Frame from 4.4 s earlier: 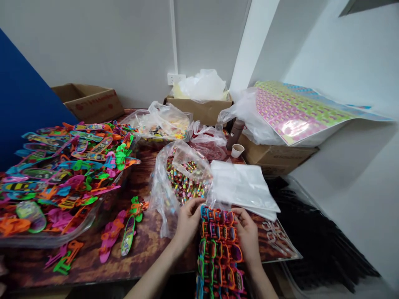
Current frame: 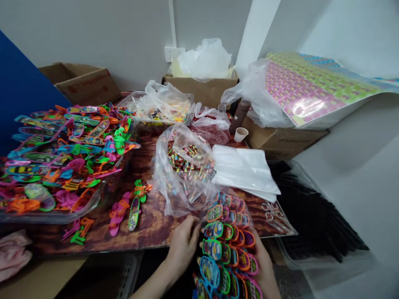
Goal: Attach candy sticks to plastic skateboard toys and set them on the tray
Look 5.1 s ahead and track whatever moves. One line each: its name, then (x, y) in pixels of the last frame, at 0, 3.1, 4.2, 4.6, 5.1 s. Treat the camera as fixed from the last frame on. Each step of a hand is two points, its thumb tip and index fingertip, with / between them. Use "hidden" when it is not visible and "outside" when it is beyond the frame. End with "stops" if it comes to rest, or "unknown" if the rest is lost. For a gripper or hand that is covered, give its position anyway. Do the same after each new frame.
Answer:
tray filled with colorful skateboard candy toys: (227, 253) (227, 226) (200, 215) (200, 214) (205, 205)
clear plastic packaging bag: (229, 216) (222, 199) (199, 214) (199, 212) (204, 205)
left hand: (199, 225)/(203, 228) (193, 221)/(200, 196) (181, 190)/(187, 177) (179, 180)/(182, 182) (188, 169)/(186, 177)

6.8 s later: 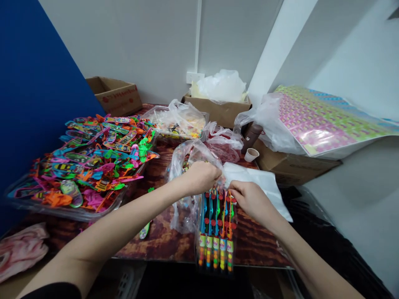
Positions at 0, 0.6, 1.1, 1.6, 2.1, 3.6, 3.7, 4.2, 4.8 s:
tray filled with colorful skateboard candy toys: (216, 230) (204, 226) (212, 221) (213, 218) (212, 216) (216, 214) stops
clear plastic packaging bag: (216, 224) (205, 220) (212, 217) (213, 213) (212, 211) (216, 212) stops
left hand: (214, 178)/(214, 181) (206, 182)/(206, 183) (204, 176)/(208, 177) (204, 174)/(205, 177) (209, 171)/(205, 175) (205, 171)/(211, 166) (205, 169)/(210, 164) (211, 177)/(218, 173) (212, 172)/(212, 175)
right hand: (231, 191)/(232, 198) (224, 193)/(229, 204) (228, 187)/(230, 196) (231, 185)/(234, 193) (228, 184)/(230, 192) (216, 191)/(217, 171) (213, 192)/(215, 170) (211, 189)/(213, 170) (209, 191)/(226, 161)

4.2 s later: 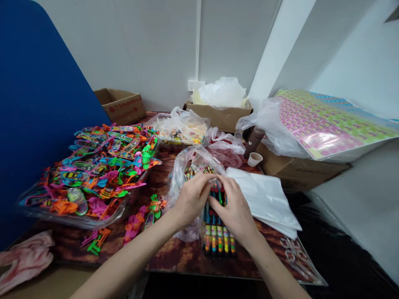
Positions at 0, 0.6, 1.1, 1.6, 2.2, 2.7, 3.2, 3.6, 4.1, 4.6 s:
tray filled with colorful skateboard candy toys: (218, 223) (219, 223) (220, 221) (219, 223) (229, 220) (227, 224) (228, 225) (232, 232) (231, 245) (253, 221)
clear plastic packaging bag: (218, 221) (219, 221) (220, 218) (219, 219) (229, 218) (227, 222) (228, 223) (244, 242) (256, 243) (287, 207)
left hand: (211, 184)/(219, 179) (212, 178)/(213, 181) (216, 179)/(214, 183) (215, 179)/(221, 183) (217, 183)/(216, 185) (209, 213)/(209, 206) (207, 216)/(207, 228) (208, 208)/(207, 227) (209, 181)/(204, 208) (249, 126)/(243, 150)
right hand: (212, 195)/(214, 176) (210, 198)/(226, 167) (234, 197)/(231, 185) (233, 188)/(228, 192) (242, 190)/(237, 193) (239, 194)/(234, 197) (243, 192)/(242, 199) (262, 184)/(259, 188) (267, 158)/(265, 165) (267, 116)/(273, 124)

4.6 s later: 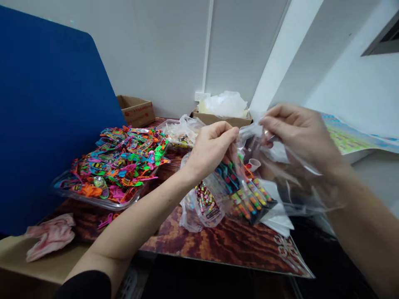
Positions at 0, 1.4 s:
tray filled with colorful skateboard candy toys: (244, 189) (234, 169)
clear plastic packaging bag: (265, 179) (238, 163)
left hand: (243, 129)/(239, 143) (235, 125)/(229, 115)
right hand: (255, 124)/(258, 129) (252, 145)/(252, 157)

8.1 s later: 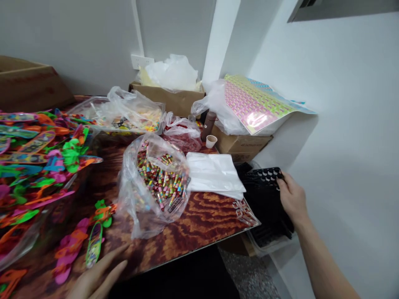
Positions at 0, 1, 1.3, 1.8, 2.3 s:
empty black plastic tray: (265, 179) (196, 224) stops
green toy skateboard with pink wheels: (94, 244) (80, 250) (94, 240) (81, 260) (104, 254)
left hand: (125, 263)/(132, 247) (82, 261)/(84, 246) (95, 250)/(91, 235) (71, 269)/(83, 266) (91, 259)/(101, 261)
right hand: (277, 180)/(273, 171) (172, 209)/(169, 206) (164, 197)/(161, 199) (166, 203)/(158, 205) (159, 207)/(159, 203)

